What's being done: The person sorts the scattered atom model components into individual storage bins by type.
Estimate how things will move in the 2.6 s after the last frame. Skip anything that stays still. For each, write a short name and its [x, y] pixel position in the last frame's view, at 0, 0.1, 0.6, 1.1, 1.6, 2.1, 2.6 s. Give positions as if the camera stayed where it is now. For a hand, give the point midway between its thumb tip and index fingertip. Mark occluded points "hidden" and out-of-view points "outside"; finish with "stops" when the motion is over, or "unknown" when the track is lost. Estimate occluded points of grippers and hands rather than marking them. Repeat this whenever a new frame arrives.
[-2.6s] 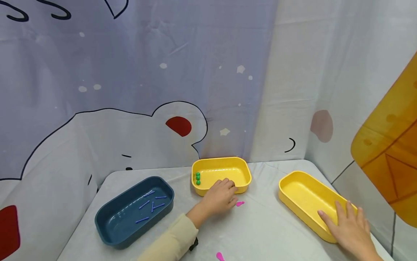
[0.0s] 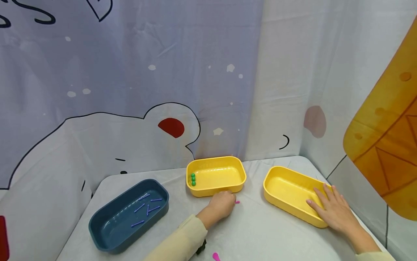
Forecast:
pink teardrop-shaped model piece: [237, 202] [237, 202] [242, 197] [249, 193] [257, 188] [264, 182] [274, 178]
left hand: [230, 203] [230, 202] [236, 198] [244, 193] [251, 189] [259, 183] [269, 179]

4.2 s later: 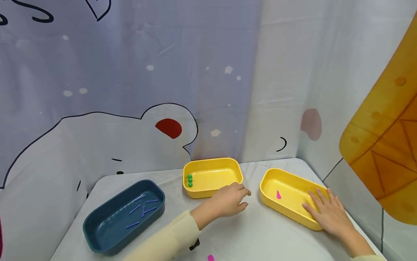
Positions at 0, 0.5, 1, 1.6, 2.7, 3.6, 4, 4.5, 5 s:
pink teardrop-shaped model piece: [211, 258] [211, 258] [211, 258] [211, 258] [212, 258] [224, 238] [240, 227] [255, 215] [264, 203]
left hand: [245, 198] [226, 215] [213, 237] [207, 253] [209, 255] [219, 235] [234, 224] [250, 212] [258, 202]

